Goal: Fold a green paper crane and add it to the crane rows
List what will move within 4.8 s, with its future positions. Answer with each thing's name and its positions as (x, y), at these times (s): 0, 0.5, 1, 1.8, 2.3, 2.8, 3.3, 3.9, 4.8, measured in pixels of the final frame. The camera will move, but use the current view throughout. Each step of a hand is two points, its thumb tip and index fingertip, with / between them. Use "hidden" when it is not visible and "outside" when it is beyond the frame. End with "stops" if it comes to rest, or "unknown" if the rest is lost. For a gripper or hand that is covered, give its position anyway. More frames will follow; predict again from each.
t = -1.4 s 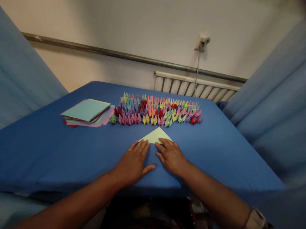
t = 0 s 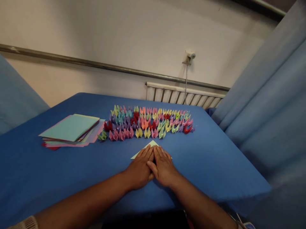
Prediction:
light green origami paper: (152, 149) (152, 152) (149, 152) (154, 152) (154, 151) (154, 154) (157, 163) (159, 158) (158, 154)
left hand: (155, 173)/(158, 152) (143, 177)/(137, 155) (165, 163)/(162, 145) (148, 160)/(146, 146) (148, 160)/(147, 144) (140, 156)/(145, 156) (149, 173)/(157, 174) (147, 165)/(151, 164) (156, 188)/(156, 161)
right hand: (148, 162)/(153, 148) (154, 168)/(164, 151) (147, 160)/(149, 145) (173, 155)/(168, 146) (163, 154)/(163, 143) (170, 151)/(167, 150) (167, 169)/(159, 164) (172, 165)/(168, 162) (156, 177)/(159, 157)

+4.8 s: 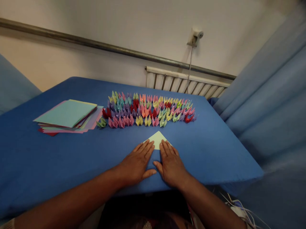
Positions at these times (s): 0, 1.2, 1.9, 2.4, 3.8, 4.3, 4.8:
left hand: (155, 172)/(156, 148) (157, 166)/(166, 151) (139, 165)/(137, 144) (161, 175)/(160, 148) (154, 144)/(155, 132) (153, 138)/(152, 141) (152, 138)/(151, 141)
right hand: (155, 162)/(159, 145) (147, 156)/(155, 140) (151, 165)/(157, 145) (158, 164)/(165, 147) (158, 142)/(160, 138) (159, 139)/(159, 141) (159, 138)/(159, 142)

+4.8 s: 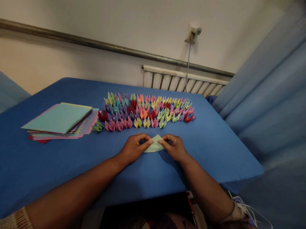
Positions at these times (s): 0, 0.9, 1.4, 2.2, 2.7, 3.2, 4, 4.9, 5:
light green origami paper: (155, 144) (155, 144) (154, 143) (155, 142) (151, 142) (151, 142) (156, 142) (156, 141) (156, 137)
left hand: (153, 141)/(151, 144) (152, 141)/(151, 144) (148, 140)/(147, 142) (148, 140)/(147, 140) (141, 141)/(143, 134) (143, 178)/(137, 153) (158, 163)/(154, 142) (149, 146)/(150, 140) (150, 142)/(148, 142)
right hand: (159, 141)/(159, 144) (160, 141)/(161, 144) (162, 140)/(160, 135) (159, 160)/(166, 143) (148, 164)/(150, 145) (147, 164)/(150, 146) (163, 161)/(173, 144) (164, 151)/(167, 135) (165, 147)/(170, 132)

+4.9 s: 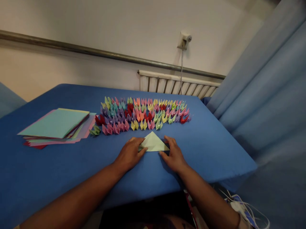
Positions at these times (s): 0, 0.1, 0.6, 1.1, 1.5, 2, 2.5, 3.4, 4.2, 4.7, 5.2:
light green origami paper: (153, 143) (153, 139) (150, 138) (153, 144) (154, 145) (153, 145) (152, 138) stops
left hand: (146, 148)/(147, 142) (147, 144)/(145, 144) (146, 137)/(146, 134) (144, 144)/(143, 135) (140, 148)/(148, 142) (143, 149)/(146, 143) (145, 144)/(145, 145) (149, 151)/(156, 139) (159, 168)/(155, 142) (148, 148)/(151, 139) (146, 148)/(151, 138)
right hand: (161, 152)/(164, 137) (162, 148)/(166, 133) (159, 137)/(160, 129) (164, 143)/(163, 135) (167, 141)/(164, 132) (173, 146)/(162, 141) (162, 147)/(162, 142) (150, 154)/(150, 140) (152, 152)/(151, 139) (161, 143)/(164, 138) (161, 143)/(162, 138)

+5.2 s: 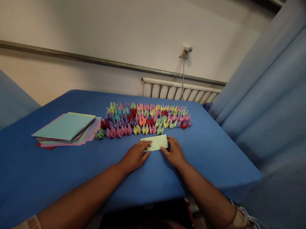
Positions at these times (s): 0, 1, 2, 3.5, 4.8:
light green origami paper: (155, 143) (156, 146) (156, 154) (158, 146) (155, 144)
left hand: (148, 152)/(153, 143) (145, 152)/(153, 150) (147, 154)/(151, 152) (161, 166)/(155, 144) (147, 151)/(148, 142)
right hand: (163, 147)/(164, 142) (170, 142)/(164, 140) (166, 156)/(163, 152) (159, 152)/(164, 141) (162, 147)/(162, 144)

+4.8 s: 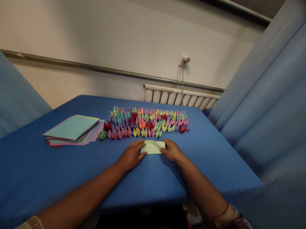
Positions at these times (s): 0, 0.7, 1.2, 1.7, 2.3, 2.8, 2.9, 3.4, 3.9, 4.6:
light green origami paper: (153, 147) (153, 132) (151, 136) (154, 138) (153, 139) (154, 144) (154, 145) (155, 148) (154, 151) (154, 151)
left hand: (146, 153)/(147, 144) (148, 135)/(147, 135) (147, 137)/(146, 136) (152, 141)/(148, 141) (149, 139)/(146, 140) (152, 145)/(150, 142) (151, 143)/(150, 139) (152, 147)/(152, 141) (150, 149)/(153, 144) (150, 158)/(154, 152)
right hand: (160, 150)/(161, 147) (159, 134)/(159, 133) (157, 138)/(156, 137) (153, 141)/(154, 136) (152, 142)/(153, 141) (157, 142)/(157, 143) (155, 143)/(158, 146) (155, 148)/(155, 147) (158, 152)/(158, 149) (160, 157)/(158, 155)

